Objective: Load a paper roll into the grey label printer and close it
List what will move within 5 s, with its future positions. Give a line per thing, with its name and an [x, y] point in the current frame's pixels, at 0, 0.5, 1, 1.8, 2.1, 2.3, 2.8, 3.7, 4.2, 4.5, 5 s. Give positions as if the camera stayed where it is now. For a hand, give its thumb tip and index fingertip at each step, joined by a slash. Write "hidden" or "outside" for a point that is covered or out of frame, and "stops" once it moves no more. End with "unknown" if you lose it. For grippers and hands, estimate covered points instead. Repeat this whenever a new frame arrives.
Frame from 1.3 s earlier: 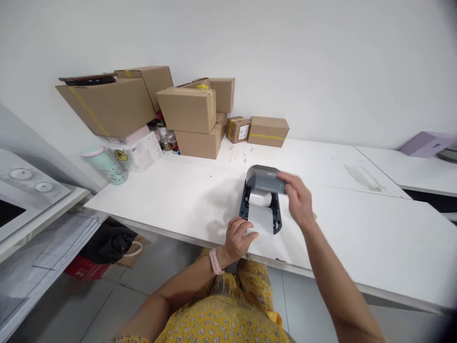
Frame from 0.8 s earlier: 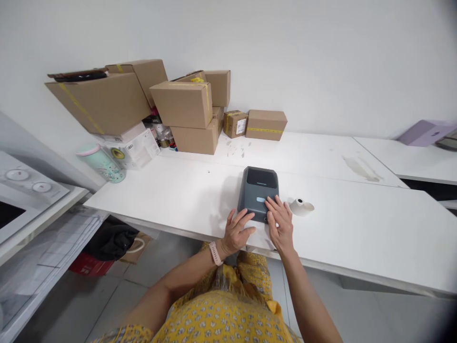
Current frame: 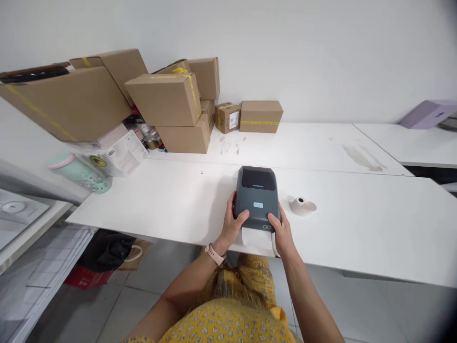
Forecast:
grey label printer: [257, 198] [257, 198] [257, 199] [255, 199] [255, 199] [255, 199] [256, 201] [256, 195] [256, 181] stops
left hand: [246, 210]/[235, 192] [247, 209]/[236, 191] [256, 242]/[256, 245] [258, 236]/[257, 239] [257, 235]/[256, 240] [249, 236]/[249, 244] [236, 217]/[232, 201] [228, 179]/[226, 167] [243, 186]/[239, 181] [244, 185]/[240, 182] [242, 183]/[232, 168]

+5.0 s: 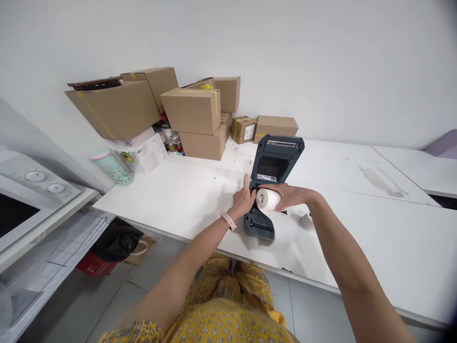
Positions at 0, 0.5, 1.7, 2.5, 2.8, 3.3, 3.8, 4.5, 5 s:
grey label printer: [268, 188] [270, 191] [270, 191] [270, 191] [271, 190] [271, 190] [271, 190] [270, 196] [268, 206]
large white paper roll: [268, 199] hidden [294, 201] stops
small white paper roll: [306, 221] hidden [303, 211] [267, 208] [266, 207] [269, 215] [266, 209] [265, 209] hidden
left hand: [254, 191]/[246, 175] [255, 191]/[249, 177] [254, 191]/[252, 183] [259, 193]/[253, 184] [253, 197]/[253, 194] [270, 225]/[265, 224] [267, 238]/[268, 243] [263, 243]/[268, 245] [264, 244]/[268, 244]

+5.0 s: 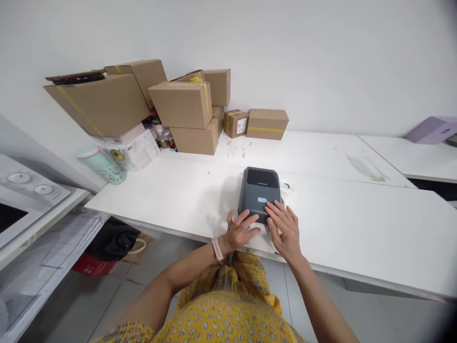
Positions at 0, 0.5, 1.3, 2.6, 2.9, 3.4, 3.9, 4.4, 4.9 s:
grey label printer: [260, 195] [262, 194] [261, 198] [263, 194] [262, 185] [262, 181] stops
small white paper roll: hidden hidden hidden [261, 199] [261, 199] [259, 198] [259, 199] [304, 211] [292, 207]
left hand: [257, 231]/[261, 231] [255, 230]/[259, 214] unknown
right hand: [270, 220]/[264, 208] [274, 223]/[266, 209] [281, 225]/[272, 209] [290, 200]/[293, 183] [293, 159]/[297, 147] [260, 191]/[256, 194] [258, 195]/[250, 193] [306, 214]/[305, 207] [304, 200]/[300, 189]

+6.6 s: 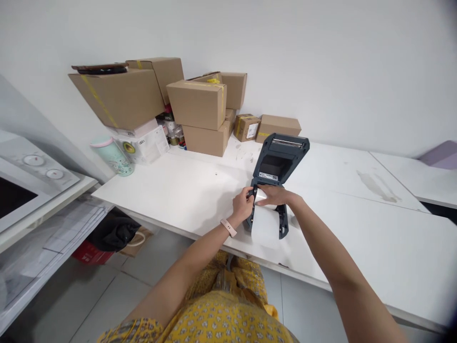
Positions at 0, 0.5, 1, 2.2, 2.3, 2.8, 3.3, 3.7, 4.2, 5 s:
grey label printer: [272, 188] [274, 190] [274, 193] [271, 206] stops
left hand: [251, 197]/[255, 189] [260, 241]/[268, 235] [260, 239]/[265, 243] [267, 212]/[261, 201] [268, 216]/[262, 205] [270, 215]/[271, 204] [266, 235]/[261, 229] [275, 244]/[269, 249] [271, 242]/[265, 248] [249, 217]/[247, 203]
right hand: [258, 204]/[256, 187] [295, 172]/[290, 167] [305, 153]/[296, 150] [282, 215]/[278, 207] [280, 215]/[275, 210] [280, 215]/[275, 211] [281, 233]/[285, 215] [287, 233]/[284, 216] [273, 221]/[271, 210] [292, 233]/[294, 217]

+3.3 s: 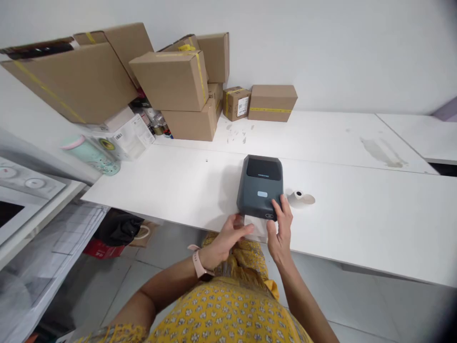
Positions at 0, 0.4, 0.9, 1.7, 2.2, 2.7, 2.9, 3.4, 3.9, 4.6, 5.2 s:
grey label printer: [261, 188] [260, 188] [261, 184] [261, 187] [264, 180] [263, 168] stops
large white paper roll: [258, 183] [258, 183] [258, 183] [258, 183] [258, 183] [258, 183] [258, 183] [259, 181] [296, 169] [293, 175] [291, 174]
left hand: [255, 221]/[252, 215] [266, 229]/[261, 234] [262, 227]/[257, 233] [238, 204]/[236, 189] [235, 181]/[240, 168] [246, 184]/[244, 172] stops
right hand: [271, 218]/[275, 198] [277, 217]/[273, 199] [263, 205]/[261, 194] [284, 215]/[287, 197] [293, 192]/[298, 168] [290, 108]/[304, 98] [288, 113]/[313, 96] [260, 190]/[249, 174] [296, 182]/[283, 151] [291, 181]/[292, 165] [302, 200]/[292, 193]

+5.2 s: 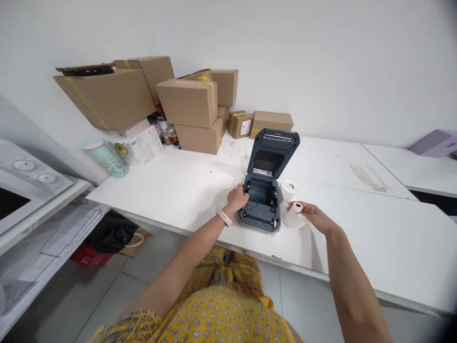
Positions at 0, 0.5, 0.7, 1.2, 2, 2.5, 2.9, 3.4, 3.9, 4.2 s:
small white paper roll: [295, 212] [261, 201] [260, 201] [262, 203] [260, 205] [259, 203] stops
left hand: [246, 195]/[245, 188] [247, 196]/[244, 187] [249, 196]/[243, 181] [252, 198]/[250, 184] [259, 216]/[257, 218] [261, 218]/[254, 223] [260, 221]/[255, 225] stops
right hand: [298, 214]/[289, 208] [261, 199]/[255, 197] [260, 199]/[254, 199] [259, 200]/[255, 199] [258, 203]/[255, 198] [258, 201]/[255, 198] [258, 200]/[254, 196] [257, 198]/[254, 197] [270, 200]/[254, 192] [273, 200]/[254, 191]

